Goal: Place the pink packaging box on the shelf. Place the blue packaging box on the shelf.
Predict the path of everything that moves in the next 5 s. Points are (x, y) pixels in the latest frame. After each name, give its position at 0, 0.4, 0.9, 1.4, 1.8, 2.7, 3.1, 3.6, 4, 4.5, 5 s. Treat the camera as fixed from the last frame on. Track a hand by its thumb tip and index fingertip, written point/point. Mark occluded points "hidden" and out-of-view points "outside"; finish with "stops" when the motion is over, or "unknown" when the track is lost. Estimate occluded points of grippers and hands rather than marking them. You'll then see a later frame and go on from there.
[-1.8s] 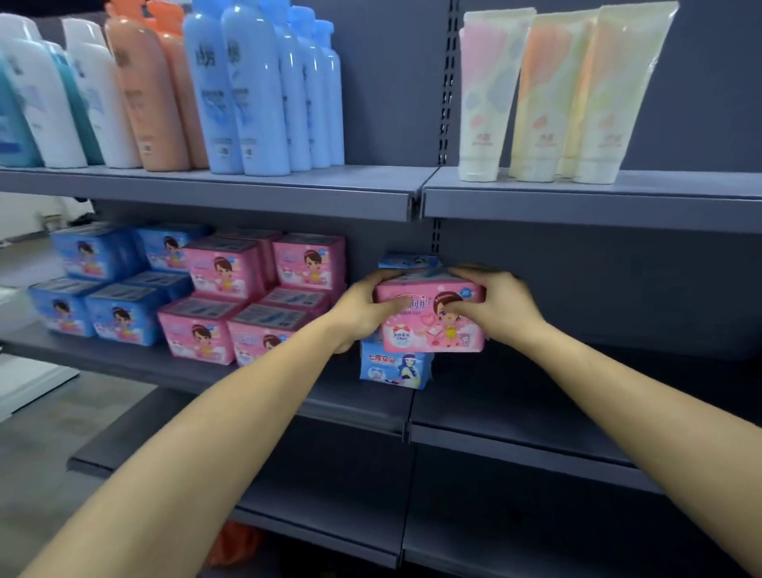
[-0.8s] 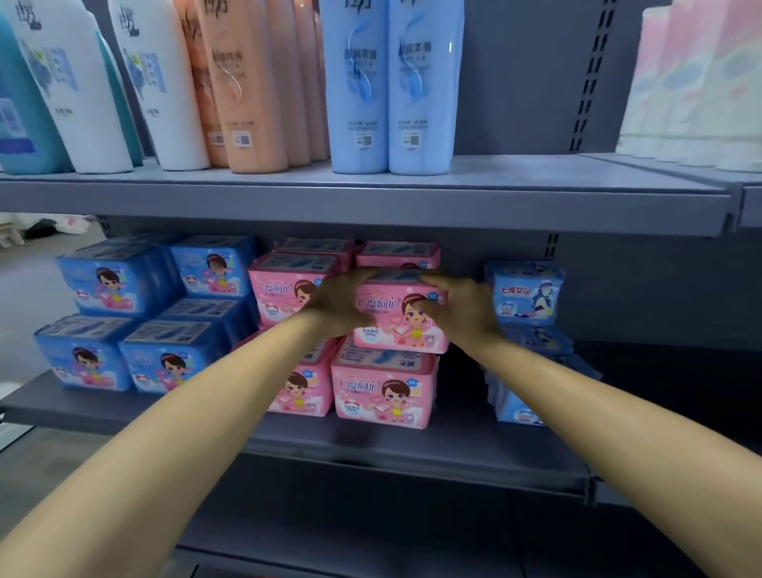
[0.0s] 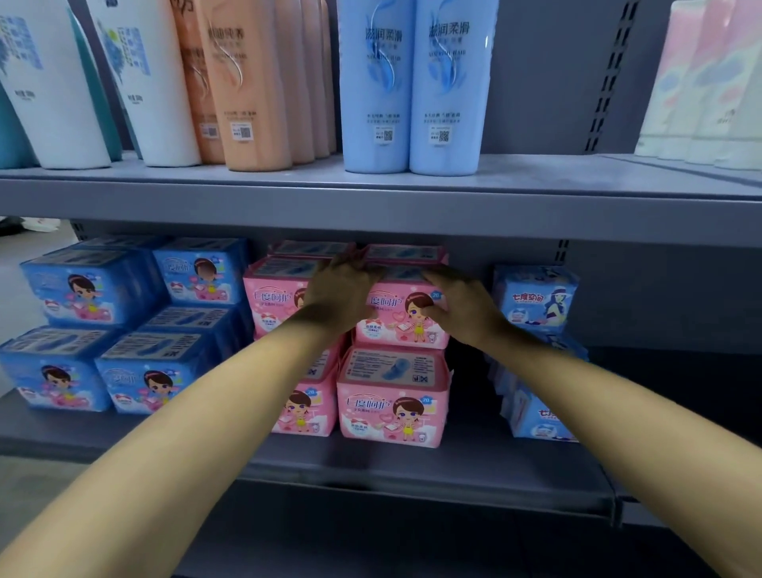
pink sanitary pad pack with cartoon girl: (402, 309) (401, 308) (397, 308) (396, 307) (398, 305) (404, 305) (385, 304) stops
left hand: (378, 309)/(384, 264) (379, 307)/(380, 268) (371, 303)/(374, 269) (364, 300)/(371, 270) (363, 317)/(373, 266) (373, 303)/(389, 237) (491, 321)/(507, 256) (761, 391)/outside outside outside outside
right hand: (421, 307)/(420, 276) (430, 311)/(418, 274) (418, 305)/(411, 272) (414, 306)/(413, 265) (418, 326)/(411, 261) (427, 327)/(432, 247) (541, 340)/(562, 274) outside outside outside outside

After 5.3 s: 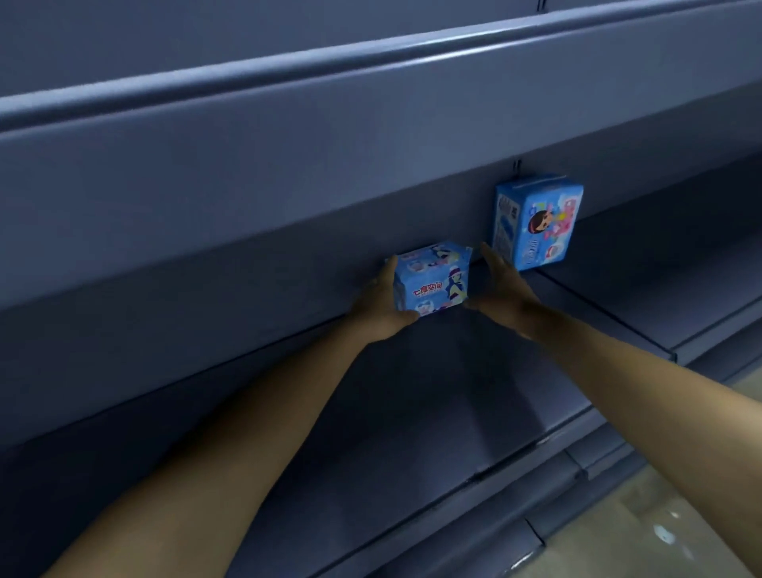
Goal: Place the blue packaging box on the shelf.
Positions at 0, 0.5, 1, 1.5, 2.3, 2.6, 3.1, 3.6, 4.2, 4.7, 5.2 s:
small blue pad pack with woman in hat: (432, 280) (426, 282) (346, 327) (132, 414) outside outside outside outside outside outside outside
left hand: (419, 315)/(391, 254) (421, 309)/(399, 259) (333, 326)/(310, 288) (96, 420)/(85, 363) outside outside outside outside outside outside outside
right hand: (459, 301)/(483, 241) (446, 296)/(443, 239) (360, 335)/(353, 294) (141, 424)/(139, 366) outside outside outside outside outside outside outside

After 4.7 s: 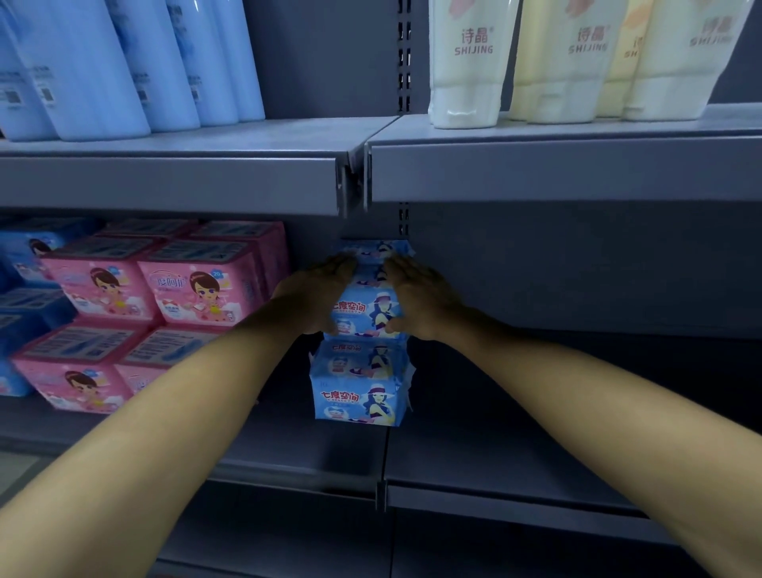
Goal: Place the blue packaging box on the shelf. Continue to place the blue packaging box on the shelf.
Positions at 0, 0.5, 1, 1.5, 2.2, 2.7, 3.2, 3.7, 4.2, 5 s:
blue sanitary pad pack with cartoon girl: outside outside outside outside outside outside outside outside outside (483, 426)
left hand: (339, 328)/(352, 250) (432, 310)/(410, 230) (681, 344)/(667, 252) outside outside outside outside outside outside/(739, 324) (446, 445)/(409, 351)
right hand: (384, 323)/(386, 251) (454, 327)/(473, 264) (663, 342)/(685, 281) outside outside outside outside outside outside (529, 466)/(498, 331)

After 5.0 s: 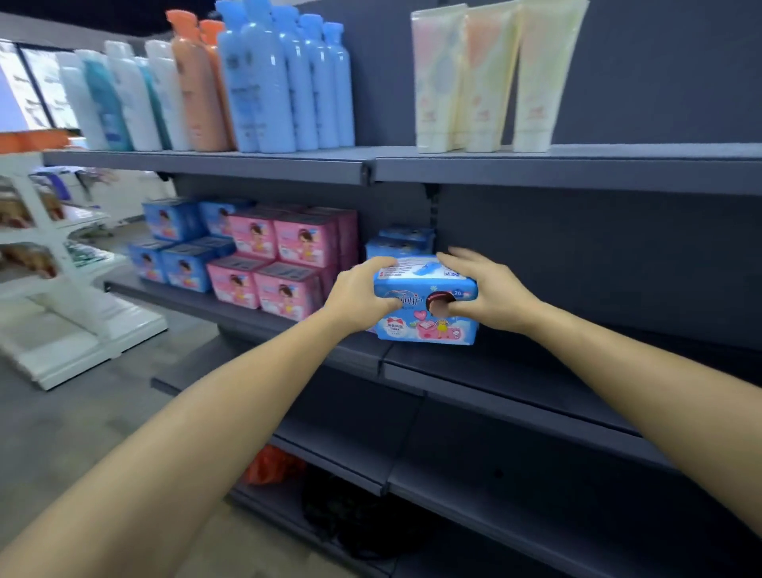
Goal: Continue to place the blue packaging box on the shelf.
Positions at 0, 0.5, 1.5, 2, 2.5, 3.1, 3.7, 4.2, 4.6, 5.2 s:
blue sanitary pad pack with cartoon girl: (426, 303) (288, 274) (155, 245) (185, 233) (206, 227) (205, 224) (209, 225) stops
left hand: (400, 298)/(393, 257) (273, 271)/(258, 239) (143, 247)/(133, 221) (172, 232)/(172, 209) (194, 224)/(203, 204) (194, 218)/(207, 199) (196, 230)/(208, 207) (201, 236)/(217, 209) (201, 235)/(215, 207) (204, 230)/(215, 205)
right hand: (435, 311)/(439, 253) (295, 279)/(296, 234) (158, 246)/(166, 215) (184, 231)/(199, 207) (205, 225)/(220, 205) (204, 221)/(218, 202) (208, 221)/(223, 204) (210, 230)/(221, 200) stops

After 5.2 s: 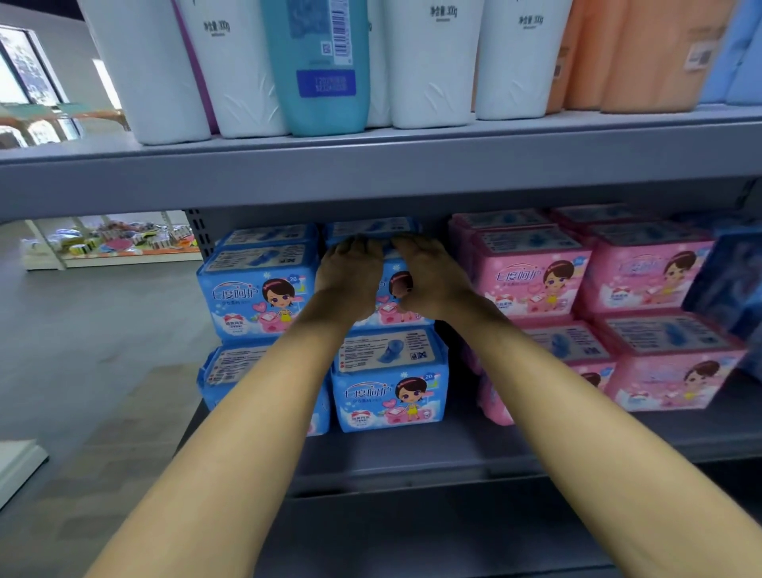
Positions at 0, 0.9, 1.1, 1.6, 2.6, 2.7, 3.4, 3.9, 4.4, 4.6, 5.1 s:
left hand: (362, 300)/(366, 244) (364, 301)/(374, 236) (354, 285)/(351, 230) (245, 304)/(219, 242) (197, 237)/(256, 262) (198, 240)/(262, 276) (276, 278)/(276, 230) (280, 310)/(284, 238) (270, 314)/(280, 251) (272, 307)/(274, 246) (305, 396)/(296, 316)
right hand: (399, 297)/(394, 234) (399, 285)/(396, 233) (395, 294)/(412, 233) (370, 297)/(371, 240) (366, 298)/(373, 237) (366, 298)/(373, 237) (362, 296)/(346, 223) (345, 302)/(343, 227) (290, 302)/(279, 237) (283, 296)/(278, 230) (365, 387)/(359, 322)

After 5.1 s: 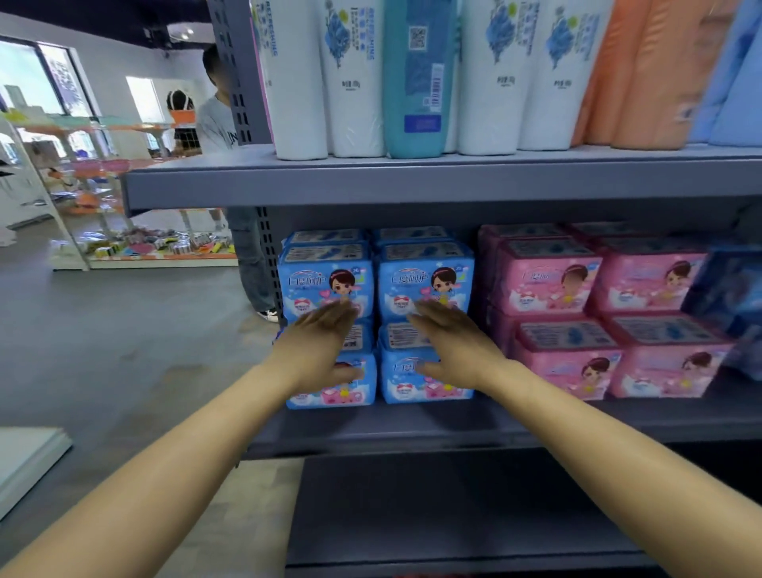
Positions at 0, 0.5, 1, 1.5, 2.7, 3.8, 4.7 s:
left hand: (363, 365)/(356, 301) (343, 374)/(350, 314) (349, 371)/(356, 313) (354, 370)/(359, 313) (555, 282)/(579, 243) (599, 370)/(587, 318) (605, 358)/(577, 289)
right hand: (412, 360)/(407, 308) (433, 360)/(420, 315) (436, 359)/(420, 315) (434, 360)/(423, 313) (641, 292)/(651, 241) (675, 355)/(643, 318) (709, 346)/(687, 295)

